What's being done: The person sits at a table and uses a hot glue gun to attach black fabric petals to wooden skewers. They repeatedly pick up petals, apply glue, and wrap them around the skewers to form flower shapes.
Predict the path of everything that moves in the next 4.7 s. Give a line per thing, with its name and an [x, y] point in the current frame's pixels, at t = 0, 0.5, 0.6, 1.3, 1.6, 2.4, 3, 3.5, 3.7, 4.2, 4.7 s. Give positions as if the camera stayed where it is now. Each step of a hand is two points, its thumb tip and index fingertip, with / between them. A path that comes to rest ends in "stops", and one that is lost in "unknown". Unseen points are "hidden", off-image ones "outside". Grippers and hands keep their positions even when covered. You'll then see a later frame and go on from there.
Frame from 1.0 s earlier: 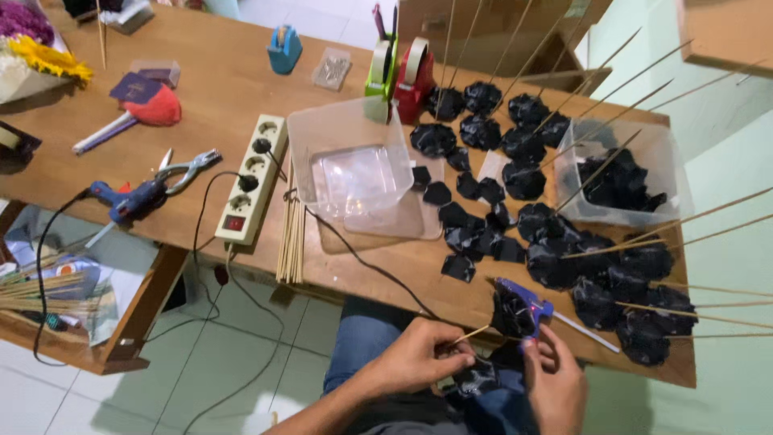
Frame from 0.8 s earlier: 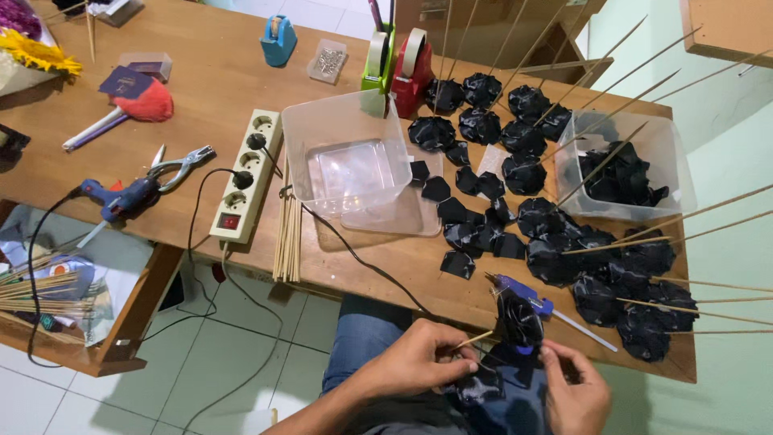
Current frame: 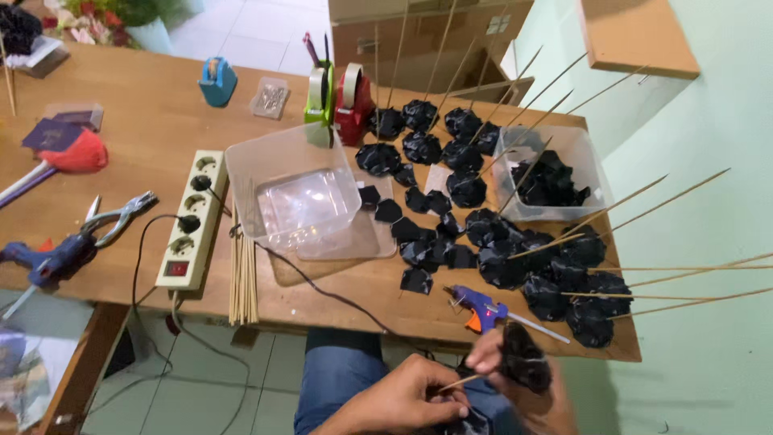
black fabric rose on a wooden skewer: [525, 358] [628, 387] [581, 383] [549, 400] [536, 415] [519, 415] [508, 419] [496, 404] [495, 400] [521, 406] [510, 415]
black fabric petal: [466, 424] [435, 374] [442, 370] [494, 359] [501, 376] hidden hidden hidden hidden hidden hidden
left hand: [467, 408]/[464, 412] [426, 359]/[430, 363] [431, 353]/[433, 355] [478, 346]/[470, 355] [486, 362]/[478, 367] [499, 389]/[503, 369] [501, 405]/[526, 401] [490, 395]/[492, 400] [490, 394]/[497, 390] [509, 409]/[522, 388] [517, 405]/[523, 383]
right hand: [494, 369]/[486, 370] [589, 384]/[598, 381] [556, 387]/[577, 377] [540, 393]/[537, 380] [536, 403]/[535, 401] [533, 413]/[525, 400] [537, 410]/[531, 401] [532, 400]/[528, 392] [527, 400]/[524, 390] [525, 405]/[530, 398] [504, 401]/[503, 394]

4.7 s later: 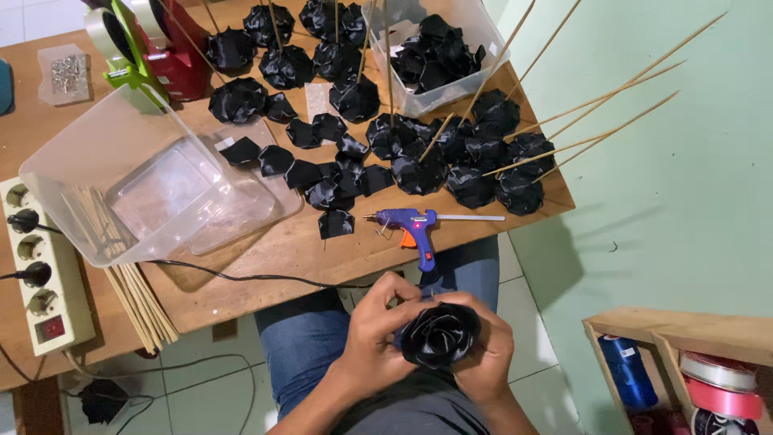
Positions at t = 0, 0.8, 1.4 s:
left hand: [439, 328]/[441, 303] [417, 308]/[414, 321] [420, 321]/[422, 328]
right hand: [434, 323]/[433, 314] [425, 307]/[413, 313] [421, 321]/[414, 324]

